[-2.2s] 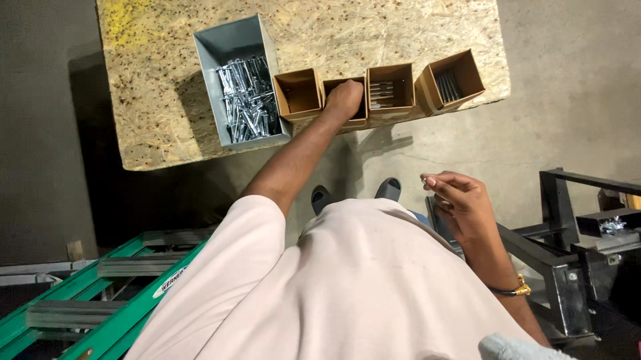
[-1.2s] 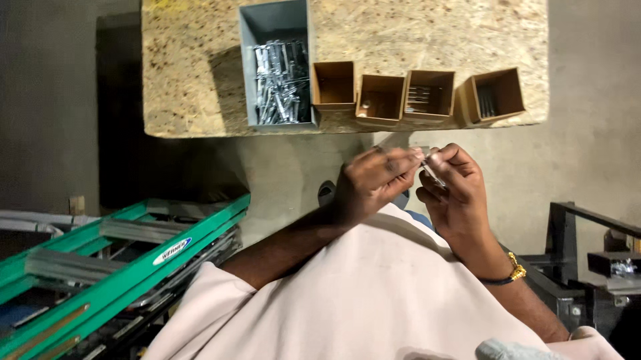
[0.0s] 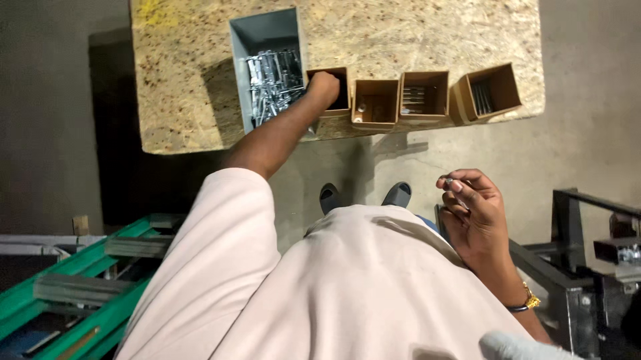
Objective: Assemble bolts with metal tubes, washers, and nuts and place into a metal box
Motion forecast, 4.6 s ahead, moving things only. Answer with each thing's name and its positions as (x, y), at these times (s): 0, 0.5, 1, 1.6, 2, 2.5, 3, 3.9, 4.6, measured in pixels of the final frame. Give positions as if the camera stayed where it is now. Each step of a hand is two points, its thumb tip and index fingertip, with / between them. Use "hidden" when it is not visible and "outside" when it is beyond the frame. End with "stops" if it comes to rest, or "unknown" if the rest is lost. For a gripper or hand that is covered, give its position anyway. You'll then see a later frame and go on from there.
steel bolt with metal sleeve: (457, 190) (436, 187) (377, 203) (370, 209) (369, 209) (361, 208) (346, 208) (351, 199) (263, 99)
small metal washer: (448, 182) (432, 184) hidden hidden hidden hidden hidden hidden hidden
small hex nut: hidden (371, 137) (358, 209) (366, 209) (367, 208) (358, 207) (344, 207) hidden hidden
left hand: (335, 87)/(331, 90) (371, 136)/(371, 131) (360, 217)/(353, 205) (351, 240)/(322, 191) (355, 232)/(330, 188) (349, 217)/(334, 200) (336, 217)/(317, 206) (342, 211)/(315, 183) (272, 101)/(265, 90)
right hand: (452, 183)/(453, 175) (436, 185)/(434, 173) (376, 207)/(380, 195) (377, 211)/(377, 203) (372, 214)/(374, 203) (373, 209)/(373, 200) (356, 208)/(357, 200) (358, 198)/(358, 192) (433, 121)/(437, 118)

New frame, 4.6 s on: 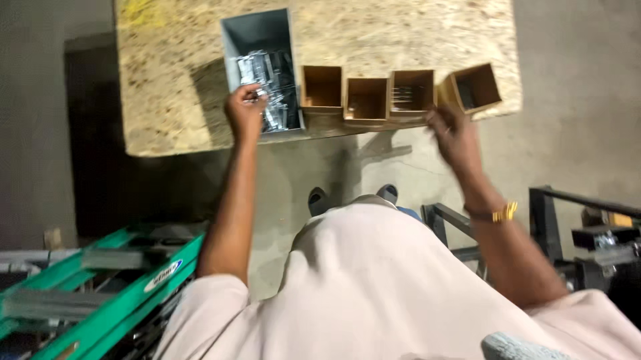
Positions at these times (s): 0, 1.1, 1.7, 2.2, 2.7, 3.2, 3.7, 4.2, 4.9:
long steel bolt: hidden hidden (511, 140) (498, 126) (419, 144) (401, 174) (461, 181) (460, 159) (401, 144)
slotted metal tube: hidden hidden hidden (437, 97) (368, 155) (402, 175) (462, 184) (461, 161) (403, 147)
left hand: (266, 98)/(259, 86) (355, 126)/(352, 115) (397, 98)/(396, 102) (434, 93)/(420, 79) (390, 157)/(387, 149) (408, 192)/(404, 156) (353, 96)/(359, 98) (385, 103)/(382, 92) (396, 148)/(396, 137)
right hand: (426, 112)/(429, 110) (463, 89)/(458, 82) (528, 147)/(529, 146) (520, 134)/(522, 131) (437, 143)/(443, 134) (410, 167)/(406, 178) (474, 175)/(454, 198) (473, 164)/(472, 193) (414, 147)/(408, 173)

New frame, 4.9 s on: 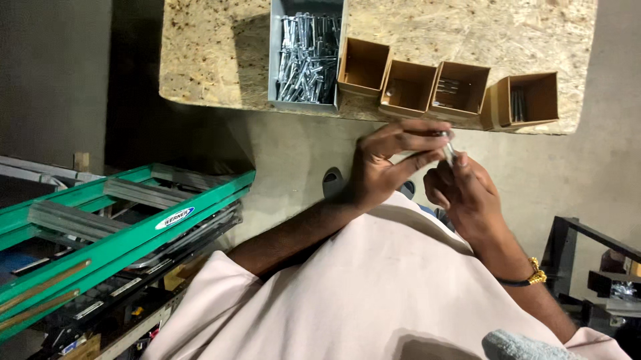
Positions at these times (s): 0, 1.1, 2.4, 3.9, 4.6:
long steel bolt: (449, 150) (503, 183) (416, 165) (421, 180) (420, 181)
slotted metal tube: (450, 153) hidden (421, 165) (421, 180) (424, 180)
flat metal washer: (446, 135) (502, 183) (397, 164) (391, 173) (403, 179)
small hex nut: hidden hidden (386, 166) (383, 174) (391, 184)
left hand: (448, 155)/(451, 144) (370, 82)/(369, 82) (396, 185)/(387, 162) (384, 174)/(383, 165) (390, 194)/(385, 167)
right hand: (463, 156)/(447, 181) (517, 185)/(508, 177) (400, 167)/(416, 158) (398, 187)/(424, 178) (413, 184)/(421, 176)

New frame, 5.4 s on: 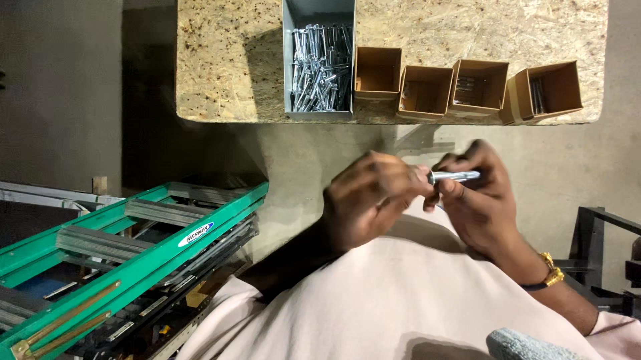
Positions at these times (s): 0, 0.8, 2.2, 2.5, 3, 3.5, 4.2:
long steel bolt: (454, 176) (464, 175) (402, 148) (319, 83) hidden hidden hidden
slotted metal tube: (456, 176) (466, 175) (402, 148) (319, 83) hidden hidden hidden
left hand: (425, 188)/(430, 178) (431, 197)/(444, 193) (388, 150)/(384, 133) (312, 74)/(311, 65) (384, 104)/(382, 98) (441, 123)/(442, 114) (462, 90)/(464, 95)
right hand: (442, 180)/(455, 172) (451, 181)/(454, 172) (415, 145)/(405, 142) (485, 110)/(489, 101) (526, 101)/(526, 102) (528, 95)/(527, 96) (637, 108)/(627, 100)

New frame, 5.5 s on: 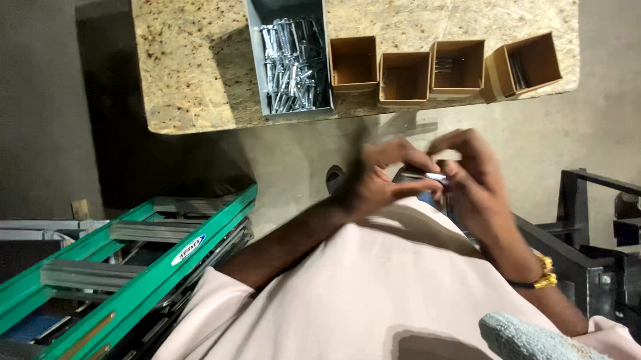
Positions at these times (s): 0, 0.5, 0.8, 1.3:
long steel bolt: (439, 179) (452, 163) (467, 158) (474, 131)
slotted metal tube: (417, 176) (455, 166) (467, 166) (479, 139)
left hand: (438, 184)/(435, 168) (398, 84)/(405, 90) (396, 82)/(400, 89) (463, 117)/(467, 112)
right hand: (444, 159)/(436, 147) (455, 154)/(454, 163) (468, 157)/(470, 156) (474, 123)/(475, 126)

